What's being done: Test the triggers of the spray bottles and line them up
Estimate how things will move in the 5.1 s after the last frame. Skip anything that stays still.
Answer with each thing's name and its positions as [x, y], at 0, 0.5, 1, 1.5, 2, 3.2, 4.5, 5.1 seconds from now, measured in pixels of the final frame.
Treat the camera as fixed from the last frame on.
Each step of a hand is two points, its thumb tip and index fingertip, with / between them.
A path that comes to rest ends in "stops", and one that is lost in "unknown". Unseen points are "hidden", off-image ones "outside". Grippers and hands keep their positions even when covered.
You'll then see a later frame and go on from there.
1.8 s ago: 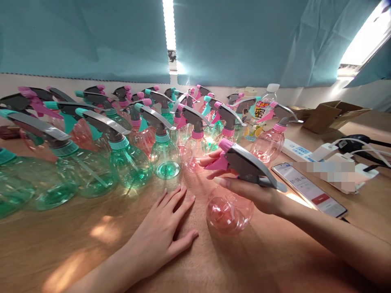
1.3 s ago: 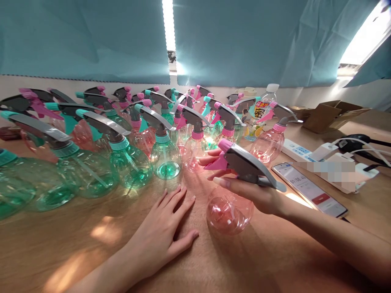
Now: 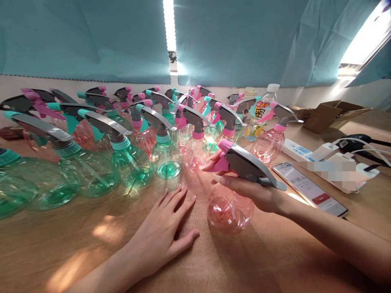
pink spray bottle: [232, 195] [238, 198] [242, 197] [245, 197] [260, 153] [247, 137] [249, 133] [249, 133]
pink spray bottle: [271, 140] [271, 140] [271, 140] [271, 140] [271, 140] [271, 140] [278, 134] [260, 184]
left hand: [196, 231]/[197, 198] [195, 230]/[196, 198] [197, 228]/[197, 198] [210, 226]/[208, 199] [234, 213]/[233, 194] [245, 200]/[249, 187] [258, 186]/[260, 178] [266, 209]/[254, 165]
right hand: [217, 180]/[204, 157] [221, 181]/[208, 169] unknown

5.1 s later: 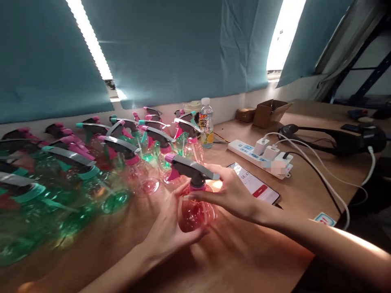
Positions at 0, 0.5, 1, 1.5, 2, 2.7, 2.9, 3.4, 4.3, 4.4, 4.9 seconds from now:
pink spray bottle: [197, 201] [146, 246] [105, 250] [110, 242] [51, 259] [80, 244] [84, 240] [93, 238] [100, 221] [105, 219] [108, 224]
left hand: [204, 225]/[190, 183] [182, 264]/[174, 206] [145, 258]/[148, 224] [145, 255]/[149, 224] [145, 257]/[148, 225] [144, 254]/[149, 225] stops
right hand: [188, 196]/[193, 186] [145, 234]/[128, 206] [158, 210]/[138, 196] [158, 213]/[150, 210] [139, 205]/[126, 183] [144, 210]/[126, 178] [147, 209]/[125, 178] [150, 209]/[129, 178] [157, 199]/[134, 183] [158, 198]/[137, 187] [156, 208]/[131, 194]

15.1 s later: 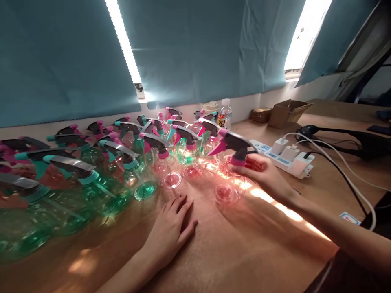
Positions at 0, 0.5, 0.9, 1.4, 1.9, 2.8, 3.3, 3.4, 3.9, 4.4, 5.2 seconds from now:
pink spray bottle: [231, 175] [235, 142] [233, 143] [233, 144] [235, 148] stops
left hand: [195, 219]/[195, 201] [239, 198]/[236, 184] unknown
right hand: [231, 169]/[229, 163] [234, 133]/[234, 134] [231, 134]/[233, 137] [233, 140]/[240, 130] [163, 228]/[154, 219] outside outside outside outside outside unknown

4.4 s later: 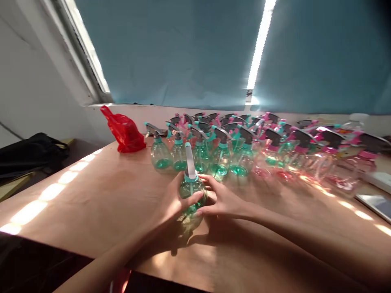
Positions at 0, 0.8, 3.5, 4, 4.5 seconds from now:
green spray bottle: [192, 192] [287, 183] [284, 167] stops
left hand: [201, 192]/[198, 177] [294, 169]/[280, 154] [284, 167]/[297, 156] unknown

